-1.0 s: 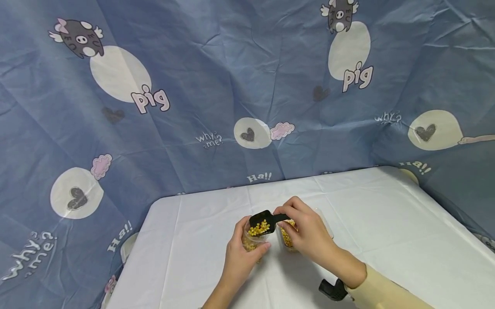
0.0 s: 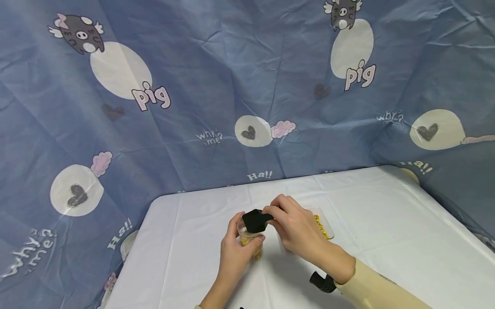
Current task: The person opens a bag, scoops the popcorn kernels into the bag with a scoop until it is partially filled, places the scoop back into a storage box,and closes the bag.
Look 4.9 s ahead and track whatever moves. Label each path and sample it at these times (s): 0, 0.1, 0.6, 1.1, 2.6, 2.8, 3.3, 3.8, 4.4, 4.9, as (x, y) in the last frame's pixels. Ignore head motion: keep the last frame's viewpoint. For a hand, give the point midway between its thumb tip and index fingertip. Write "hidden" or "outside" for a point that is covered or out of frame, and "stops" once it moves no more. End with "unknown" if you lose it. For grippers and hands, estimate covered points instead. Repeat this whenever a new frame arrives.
black plastic scoop: (260, 220) (261, 220) (268, 217) (276, 212) (303, 222) (305, 224) (310, 224) stops
right hand: (261, 217) (263, 218) (269, 215) (276, 210) (302, 220) (304, 222) (310, 222) (312, 222) (323, 213) (322, 213)

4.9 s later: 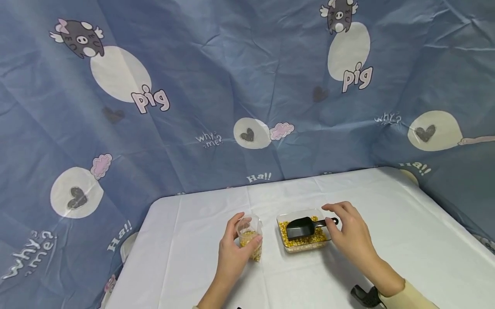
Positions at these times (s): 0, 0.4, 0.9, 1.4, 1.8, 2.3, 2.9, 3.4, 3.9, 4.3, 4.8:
left hand: (248, 223) (240, 218) (234, 213) (239, 217) (239, 218) (240, 218) (241, 219) (236, 225) (234, 229) (233, 232) (230, 234)
right hand: (320, 214) (309, 214) (294, 219) (274, 229) (256, 238) (251, 241) (251, 241) (252, 238) (250, 238) (253, 237) (256, 227)

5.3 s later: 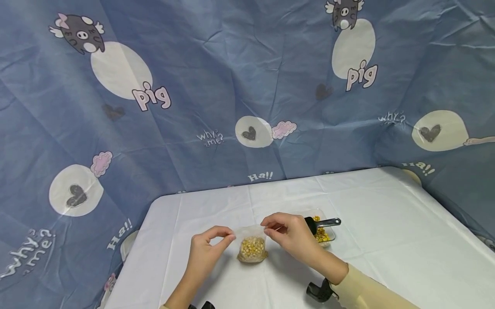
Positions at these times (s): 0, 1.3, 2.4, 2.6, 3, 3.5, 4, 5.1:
left hand: (229, 235) (233, 237) (240, 238) (240, 238) (241, 239) (244, 239) (242, 239) (233, 241)
right hand: (258, 229) (257, 228) (252, 237) (251, 237) (250, 239) (247, 239) (248, 238) (262, 233)

